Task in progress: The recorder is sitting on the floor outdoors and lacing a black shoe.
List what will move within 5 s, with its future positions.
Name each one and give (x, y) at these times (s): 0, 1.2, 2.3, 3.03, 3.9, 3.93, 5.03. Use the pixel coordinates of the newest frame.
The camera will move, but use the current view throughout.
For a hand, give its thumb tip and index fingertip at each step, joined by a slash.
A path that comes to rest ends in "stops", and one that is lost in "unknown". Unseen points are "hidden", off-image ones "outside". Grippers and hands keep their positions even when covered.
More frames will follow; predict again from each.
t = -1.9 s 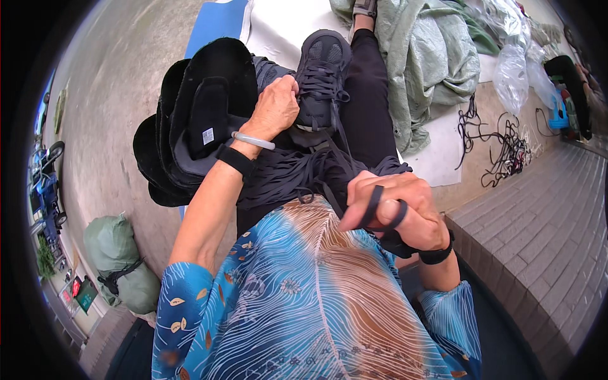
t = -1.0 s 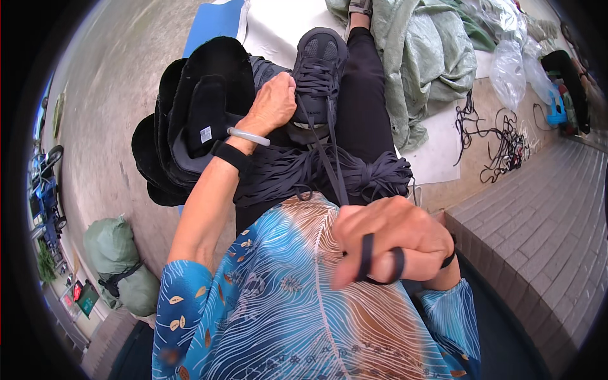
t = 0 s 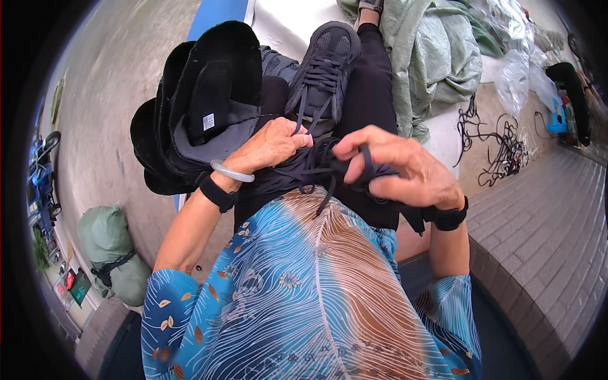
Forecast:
flat dark gray shoelace: (306, 131) (305, 111) (312, 90) (324, 97) (329, 86) stops
left hand: (310, 138)/(305, 145) (269, 106)/(278, 106) (52, 150)/(56, 147) (292, 101)/(294, 98) (285, 91)/(280, 92) (285, 92)/(280, 94) (295, 82)/(295, 88)
right hand: (371, 183)/(352, 173) (337, 128)/(341, 135) (395, 95)/(389, 99) (354, 117)/(354, 105) (362, 105)/(363, 102) (362, 106)/(363, 102) (354, 108)/(358, 107)

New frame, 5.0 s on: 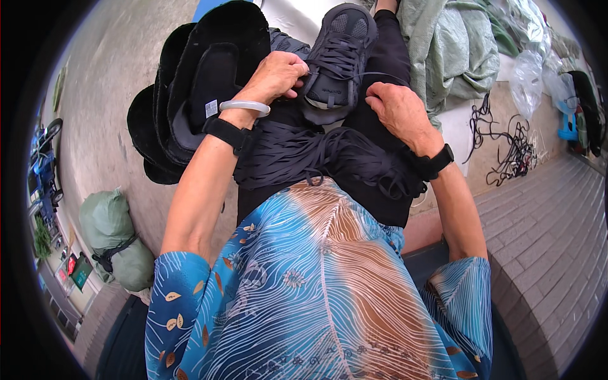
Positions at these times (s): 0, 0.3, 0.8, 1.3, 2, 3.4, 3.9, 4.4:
flat dark gray shoelace: (340, 71) (339, 72) (340, 73) (341, 71) (340, 72) (338, 70) (342, 100) (329, 85)
left hand: (307, 67)/(307, 73) (308, 67)/(306, 74) (309, 78)/(303, 62) (313, 88)/(310, 68) (307, 77)/(316, 69) (340, 90)/(336, 86) (332, 134)/(325, 146) (213, 88)/(223, 97)
right hand: (370, 98)/(374, 97) (376, 102)/(378, 100) (374, 91)/(376, 88) (372, 84)/(370, 85) (361, 80)/(363, 81) (359, 83)/(363, 82) (328, 136)/(322, 108) (415, 107)/(393, 112)

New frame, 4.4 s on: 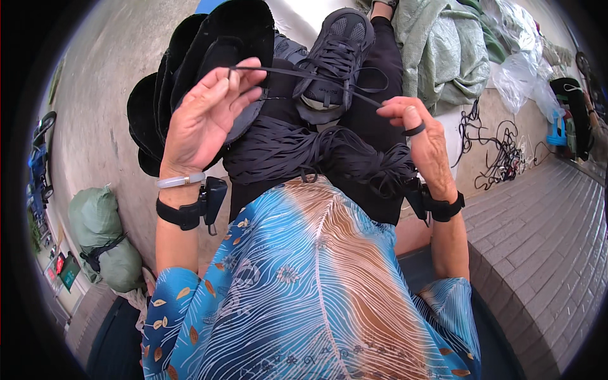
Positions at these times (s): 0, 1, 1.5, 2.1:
left hand: (220, 77)/(228, 87) (293, 101)/(286, 97) (286, 79)/(282, 78) (301, 78)/(297, 78)
right hand: (409, 106)/(388, 112) (377, 123)/(382, 122) (373, 116)/(377, 116) (364, 88)/(370, 91)

